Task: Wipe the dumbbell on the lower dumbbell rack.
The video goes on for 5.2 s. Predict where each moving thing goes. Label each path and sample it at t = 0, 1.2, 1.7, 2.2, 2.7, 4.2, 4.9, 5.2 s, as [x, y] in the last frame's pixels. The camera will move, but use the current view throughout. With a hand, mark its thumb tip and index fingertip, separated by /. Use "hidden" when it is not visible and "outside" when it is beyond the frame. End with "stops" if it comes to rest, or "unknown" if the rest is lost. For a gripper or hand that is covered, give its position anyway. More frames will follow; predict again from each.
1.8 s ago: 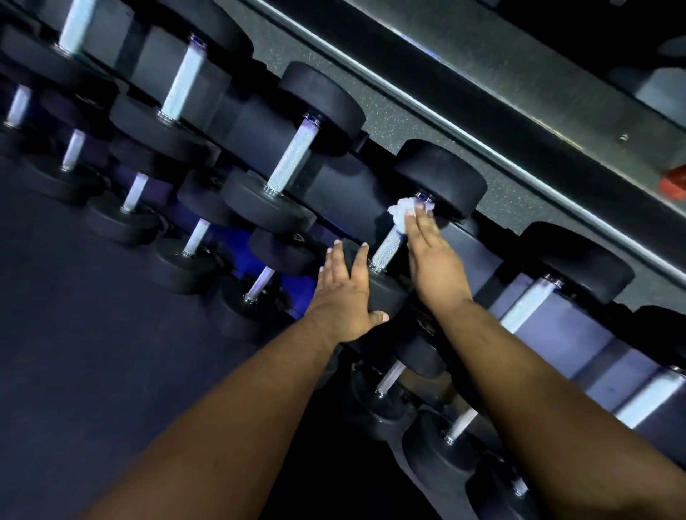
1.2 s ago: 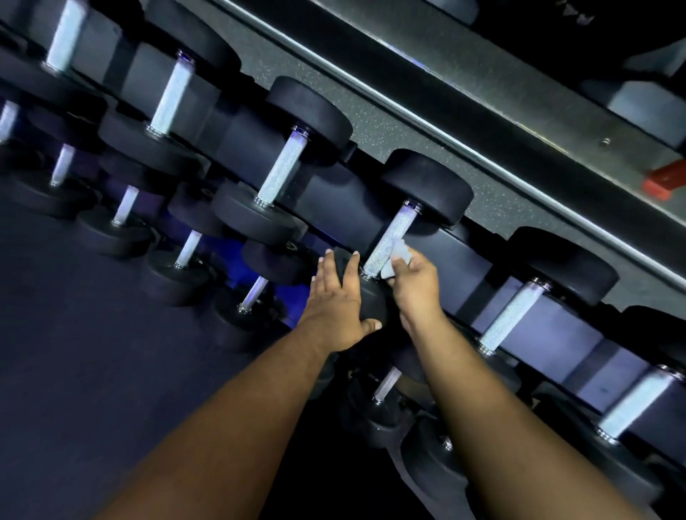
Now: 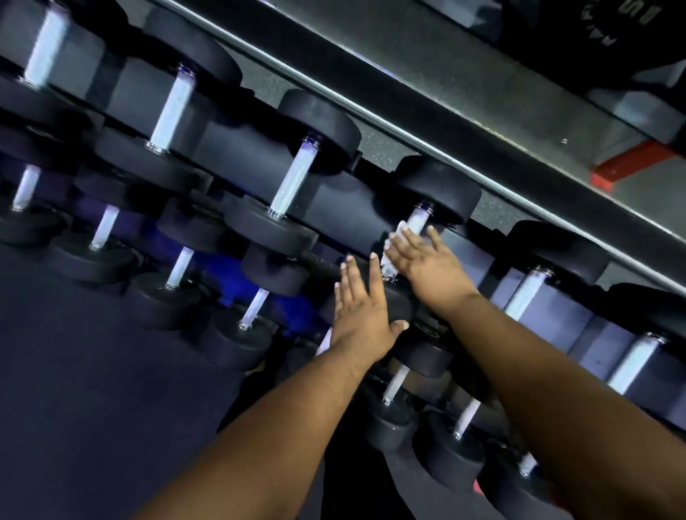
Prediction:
white wet wipe: [393, 244] [277, 194] [287, 189] [300, 177] [306, 153] [297, 164] stops
left hand: [407, 321]/[368, 254] [288, 235]/[250, 184] [287, 240]/[254, 187] [282, 242]/[255, 188] [287, 240]/[254, 186] stops
right hand: [409, 263]/[388, 240] [300, 220]/[286, 195] [314, 209]/[290, 170] [290, 186]/[299, 170] [289, 167]/[288, 156] [277, 162]/[284, 162] [289, 162]/[288, 163] [297, 142]/[292, 146]

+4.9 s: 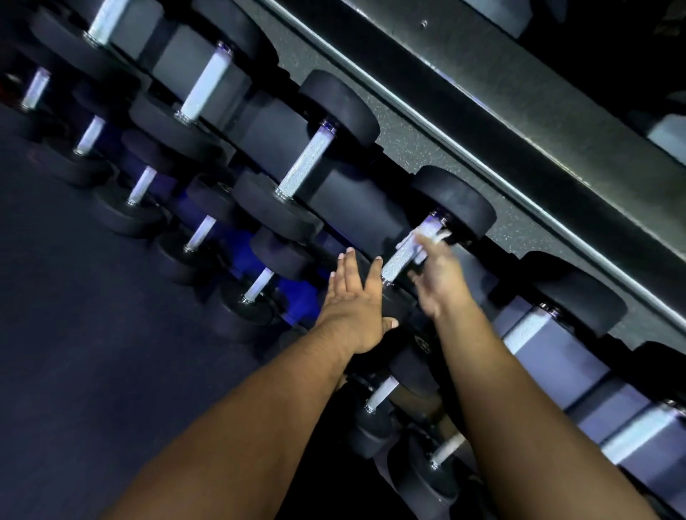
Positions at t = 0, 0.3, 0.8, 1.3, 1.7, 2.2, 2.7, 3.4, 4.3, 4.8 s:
white wet wipe: [422, 240] [422, 235] [402, 258] [407, 276] [389, 269] [393, 271] [404, 245] [392, 262] [413, 243] [398, 253]
right hand: [414, 236]/[410, 235] [425, 217]/[419, 219] [395, 241]/[395, 248] [403, 285]/[397, 288] [406, 282]/[394, 261] [423, 290]/[398, 267] [425, 266]/[412, 230] [422, 278]/[397, 248] [402, 275]/[425, 237] [397, 246]/[398, 241]

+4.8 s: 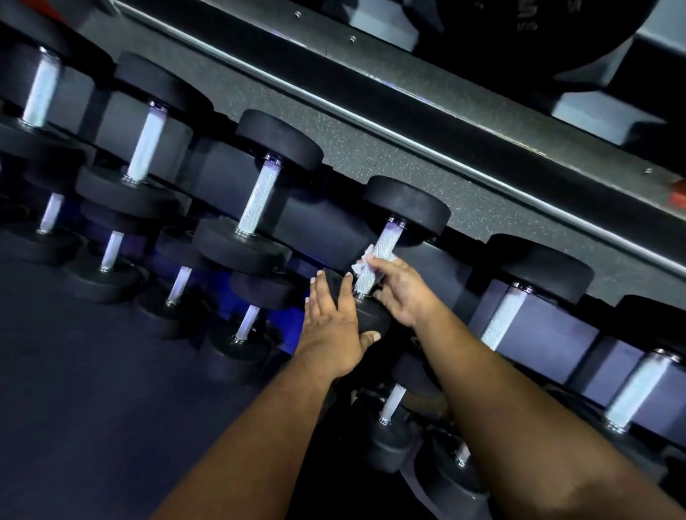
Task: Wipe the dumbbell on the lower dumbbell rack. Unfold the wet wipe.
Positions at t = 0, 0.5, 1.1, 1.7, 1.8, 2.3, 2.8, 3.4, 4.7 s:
white wet wipe: [367, 265] [381, 283] [362, 357] outside outside outside outside outside [169, 264]
left hand: [376, 327]/[341, 269] [377, 329]/[340, 269] [349, 401]/[326, 357] outside outside outside outside outside [143, 265]/[145, 251]
right hand: [364, 259]/[364, 253] [375, 289]/[372, 298] [371, 373]/[370, 366] outside outside outside outside outside [183, 277]/[170, 274]

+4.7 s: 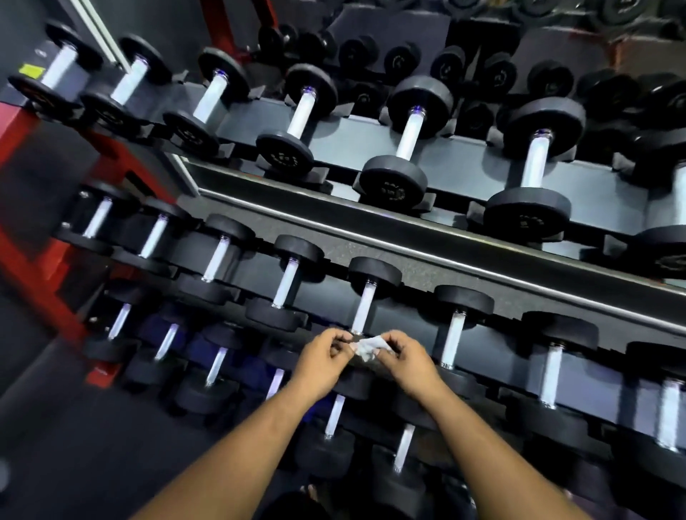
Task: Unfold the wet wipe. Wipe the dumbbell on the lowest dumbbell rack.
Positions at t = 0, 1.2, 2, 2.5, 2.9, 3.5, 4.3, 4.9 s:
white wet wipe: [370, 346] [356, 313] [359, 309] [370, 291] [365, 297] [359, 295] [358, 300] [355, 318]
left hand: [354, 349]/[353, 341] [370, 346]/[333, 315] stops
right hand: [375, 353]/[376, 351] [376, 331]/[357, 315] [374, 326]/[361, 305] [356, 296]/[363, 295] [353, 292]/[361, 294] [358, 288]/[358, 286] [357, 291]/[358, 292] [348, 311]/[353, 313]

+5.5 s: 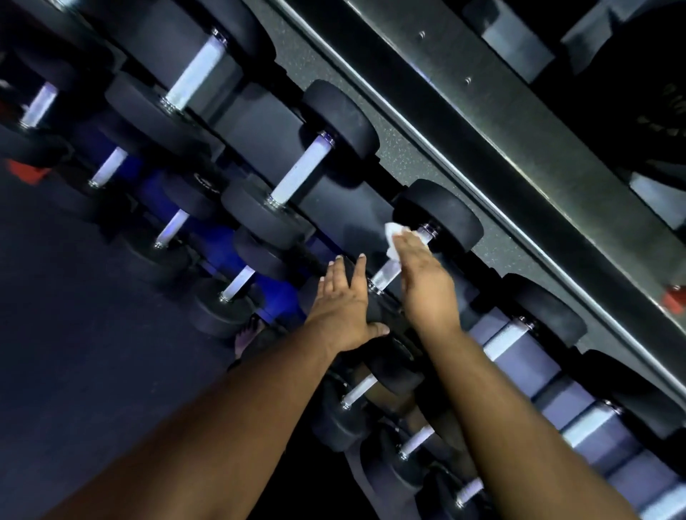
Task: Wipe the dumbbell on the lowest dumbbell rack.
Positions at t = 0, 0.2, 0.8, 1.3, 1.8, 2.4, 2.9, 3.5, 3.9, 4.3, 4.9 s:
white wet wipe: [397, 238] [389, 261] [401, 242] [387, 260] [407, 269] [385, 269] [390, 255] [344, 217] [278, 175] [287, 174] [309, 153]
left hand: [389, 327]/[357, 251] [389, 327]/[358, 251] [388, 324]/[360, 252] [388, 326]/[363, 253] [389, 327]/[362, 251] [387, 328]/[361, 253] [389, 328]/[363, 254] [292, 264]/[272, 196] [279, 230]/[244, 160] [275, 236]/[255, 166] [275, 234]/[256, 165]
right hand: [411, 265]/[394, 236] [402, 296]/[373, 274] [388, 275]/[383, 254] [408, 298]/[388, 261] [404, 286]/[415, 263] [382, 265]/[379, 269] [388, 285]/[372, 260] [357, 244]/[349, 209] [285, 203]/[271, 176] [295, 210]/[280, 186] [303, 186]/[305, 153]

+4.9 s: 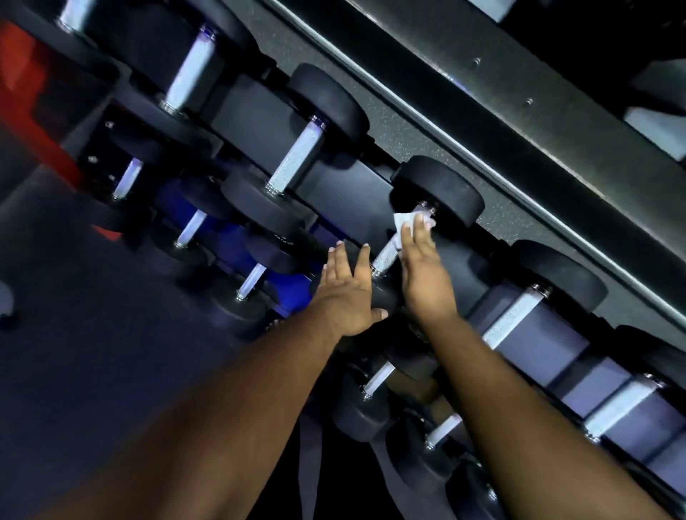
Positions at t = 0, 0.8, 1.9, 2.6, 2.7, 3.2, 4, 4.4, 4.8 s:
white wet wipe: [411, 224] [401, 231] [397, 254] [388, 238] [398, 236] [421, 229] [395, 233] [385, 239] [388, 244]
right hand: [406, 256]/[405, 224] [401, 214]/[406, 218] [379, 256]/[383, 259] [389, 234]/[388, 230] [399, 229]/[397, 228] [415, 236]/[415, 223] [400, 263]/[383, 250] [388, 269]/[372, 253] [392, 278]/[374, 260]

